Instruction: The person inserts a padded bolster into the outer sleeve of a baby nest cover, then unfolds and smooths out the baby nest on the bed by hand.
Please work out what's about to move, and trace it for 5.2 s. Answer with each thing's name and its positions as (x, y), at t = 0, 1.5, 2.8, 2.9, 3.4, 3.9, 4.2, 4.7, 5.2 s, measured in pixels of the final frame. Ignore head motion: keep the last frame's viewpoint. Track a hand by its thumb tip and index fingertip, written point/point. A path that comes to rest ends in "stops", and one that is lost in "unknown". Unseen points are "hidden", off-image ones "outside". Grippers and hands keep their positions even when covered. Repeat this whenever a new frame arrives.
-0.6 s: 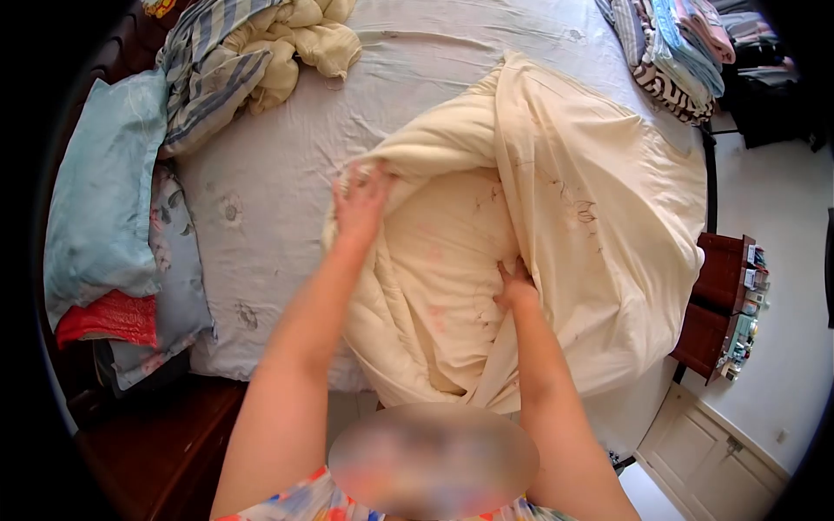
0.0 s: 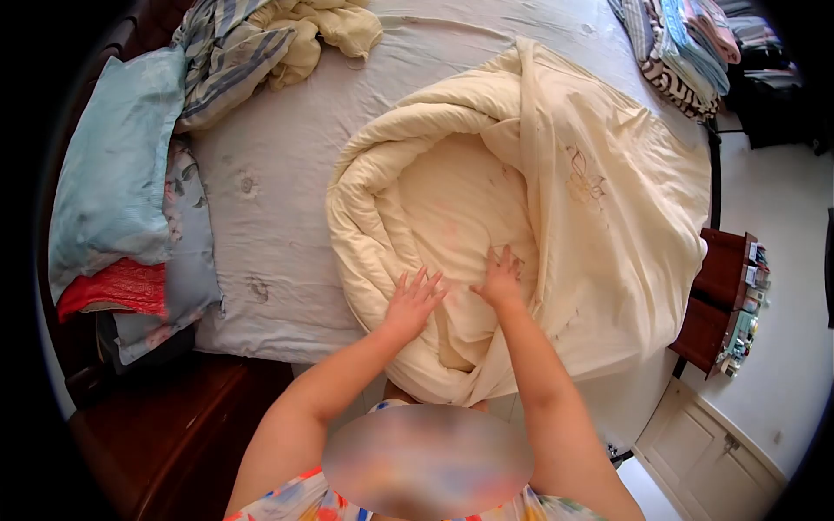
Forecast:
cream padded bedding with cover: (515, 228) (490, 284) (454, 297) (459, 293) (495, 237) (469, 205) (463, 191) (466, 172) (470, 186)
left hand: (426, 305)/(439, 290) (388, 355)/(378, 359) (293, 354)/(301, 338) (322, 348)/(335, 332) (343, 260)/(349, 245) (321, 206)/(310, 165) (330, 200)/(335, 164) stops
right hand: (474, 290)/(493, 249) (437, 410)/(434, 402) (420, 355)/(411, 342) (417, 345)/(405, 326) (450, 264)/(442, 242) (441, 188)/(436, 172) (496, 161)/(496, 146) (447, 132)/(432, 114) (509, 162)/(507, 155)

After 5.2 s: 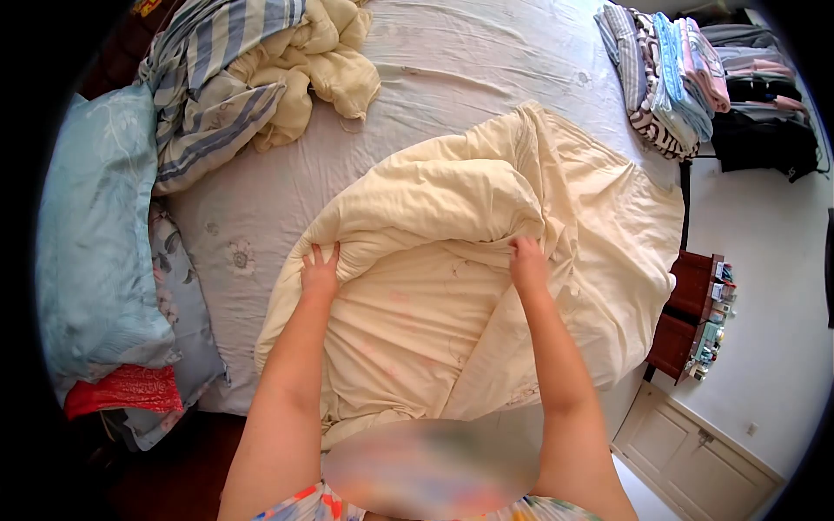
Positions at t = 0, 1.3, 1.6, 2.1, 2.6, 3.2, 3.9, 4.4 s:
cream padded bedding with cover: (476, 274) (459, 240) (427, 232) (407, 231) (391, 239) (371, 281) (383, 336) (393, 332)
left hand: (330, 282)/(337, 241) (297, 246)/(286, 239) (262, 188)/(251, 168) (226, 159)/(224, 134) (278, 305)/(269, 276) (324, 357)/(291, 332) (347, 395)/(319, 374) (336, 368)/(324, 355)
right hand: (512, 251)/(510, 243) (404, 267)/(422, 216) (405, 272)/(416, 218) (409, 269)/(418, 219) (408, 269)/(418, 217) (403, 266)/(408, 225) (389, 373)/(384, 371) (383, 396)/(375, 393)

